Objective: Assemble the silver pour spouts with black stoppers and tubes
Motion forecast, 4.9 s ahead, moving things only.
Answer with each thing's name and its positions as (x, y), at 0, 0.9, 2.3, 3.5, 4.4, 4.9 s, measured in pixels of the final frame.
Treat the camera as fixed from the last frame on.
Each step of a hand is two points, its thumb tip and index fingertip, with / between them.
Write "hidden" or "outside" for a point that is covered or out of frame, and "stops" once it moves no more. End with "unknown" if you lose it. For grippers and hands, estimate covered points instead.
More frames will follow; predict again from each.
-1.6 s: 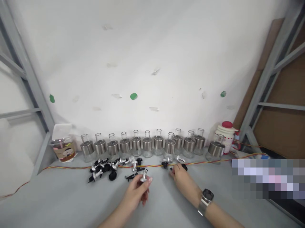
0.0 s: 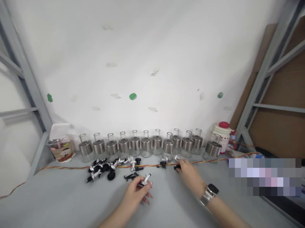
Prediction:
silver pour spout: (146, 181) (131, 168) (136, 180) (147, 188) (152, 190) (151, 188)
black tube piece: (133, 182) (133, 182) (148, 199) (155, 183) (156, 187) (156, 188)
small black plug: (150, 175) hidden (144, 174) hidden hidden hidden
left hand: (153, 182)/(150, 185) (130, 168)/(133, 171) (150, 183)/(141, 185) (154, 193)/(153, 186) (153, 190)/(157, 197) (152, 185)/(153, 195)
right hand: (179, 168)/(177, 165) (175, 163)/(175, 160) (152, 203)/(143, 190) (161, 179)/(160, 174) (160, 182)/(164, 184) (157, 187)/(156, 192)

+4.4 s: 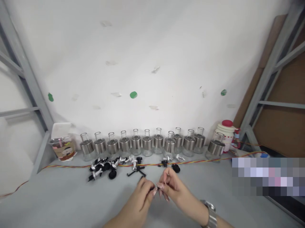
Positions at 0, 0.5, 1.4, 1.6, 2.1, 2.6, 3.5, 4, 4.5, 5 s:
silver pour spout: (153, 189) (153, 188) (152, 192) (152, 192) (152, 192) (152, 193) (138, 185) hidden hidden hidden
black tube piece: (158, 186) (158, 187) (157, 189) (157, 189) (158, 190) (157, 191) (142, 184) hidden hidden hidden
left hand: (154, 190)/(158, 197) (153, 184)/(154, 194) (150, 187)/(155, 200) (151, 188)/(154, 199) (153, 188)/(154, 199) (152, 188)/(154, 202) (153, 178)/(146, 192) (111, 157)/(107, 155) (116, 158)/(113, 155) (117, 174)/(119, 169)
right hand: (161, 182)/(165, 184) (159, 186)/(157, 191) (163, 189)/(161, 192) (162, 189)/(160, 194) (161, 190)/(161, 195) (160, 191)/(162, 198) (164, 183)/(159, 183) (161, 186)/(157, 181) (175, 168)/(175, 165) (173, 171)/(171, 168)

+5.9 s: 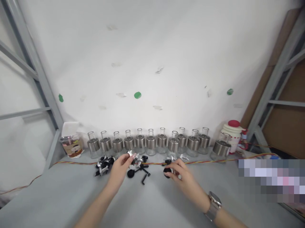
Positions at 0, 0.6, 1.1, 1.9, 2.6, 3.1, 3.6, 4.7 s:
silver pour spout: (131, 155) (146, 170) (142, 167) (159, 180) (155, 182) (156, 183) (156, 184) (147, 172)
black tube piece: (144, 179) (144, 179) (144, 179) (144, 179) (144, 179) (144, 179) (144, 179) (154, 162)
small black cap: hidden hidden hidden hidden (156, 175) (156, 177) (156, 180) (158, 187)
left hand: (133, 156)/(134, 158) (149, 168)/(149, 162) (148, 167)/(147, 167) (164, 180)/(162, 185) (160, 183)/(159, 183) unknown
right hand: (167, 173)/(165, 171) (168, 176)/(165, 173) (175, 165)/(170, 161) (164, 163)/(160, 165) (159, 167)/(158, 169) (160, 170)/(152, 164) (147, 181)/(147, 180) (156, 156)/(153, 159)

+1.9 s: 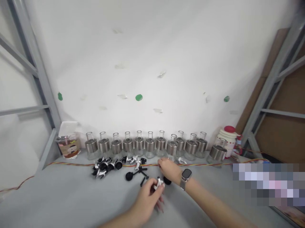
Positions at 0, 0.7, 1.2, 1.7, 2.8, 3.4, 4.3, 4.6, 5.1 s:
silver pour spout: (159, 184) (154, 185) (155, 186) (156, 187) (146, 175) (150, 179) (149, 180) (149, 182) (146, 181)
black tube piece: (142, 181) (142, 181) (142, 181) (142, 181) (154, 165) (156, 171) (153, 174) (152, 177) (148, 176)
small black cap: hidden (155, 179) (155, 181) (155, 183) (157, 191) (157, 191) (157, 191) hidden hidden
right hand: (163, 166)/(159, 168) (159, 170)/(157, 172) (159, 173)/(151, 167) (146, 184)/(146, 183) (156, 159)/(153, 162) (154, 165)/(152, 166) (156, 171)/(157, 164) (156, 171)/(161, 164) (153, 170)/(155, 164)

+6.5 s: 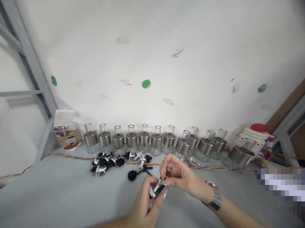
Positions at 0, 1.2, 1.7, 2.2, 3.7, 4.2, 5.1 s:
black tube piece: (161, 188) (158, 178) (158, 180) (156, 179) (161, 179) (162, 184) (162, 184)
left hand: (162, 191)/(162, 190) (154, 178)/(155, 185) (153, 176)/(155, 184) (152, 174)/(155, 180) (157, 176)/(157, 187) (165, 188)/(163, 191) (158, 182)/(158, 191)
right hand: (165, 182)/(167, 169) (161, 176)/(159, 180) (160, 175)/(161, 181) (162, 176)/(160, 182) (166, 180)/(160, 177) (169, 181)/(164, 183) (168, 185)/(163, 186)

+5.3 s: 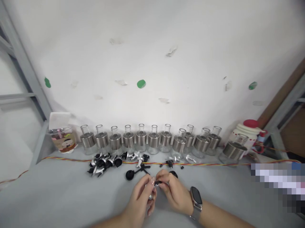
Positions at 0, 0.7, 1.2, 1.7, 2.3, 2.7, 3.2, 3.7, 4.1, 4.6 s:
silver pour spout: (152, 191) (153, 192) (152, 195) (155, 192) (155, 193) (154, 191) (147, 191) (155, 183) (113, 163) hidden
black tube piece: (158, 183) (161, 188) (159, 189) (160, 188) (160, 189) (161, 185) (152, 190) (158, 182) hidden hidden
left hand: (153, 179)/(154, 190) (157, 188)/(158, 197) (160, 192)/(159, 195) (161, 193)/(160, 195) (160, 193)/(160, 195) (157, 188)/(159, 196) (162, 187)/(150, 194) (157, 191)/(155, 186) (119, 169)/(120, 163) (135, 168)/(134, 169)
right hand: (163, 185)/(159, 185) (165, 188)/(159, 190) (168, 188)/(161, 188) (168, 187)/(161, 185) (167, 185)/(160, 185) (165, 186)/(160, 184) (168, 175)/(161, 177) (166, 174)/(159, 174) (161, 176)/(156, 175) (158, 179)/(152, 174)

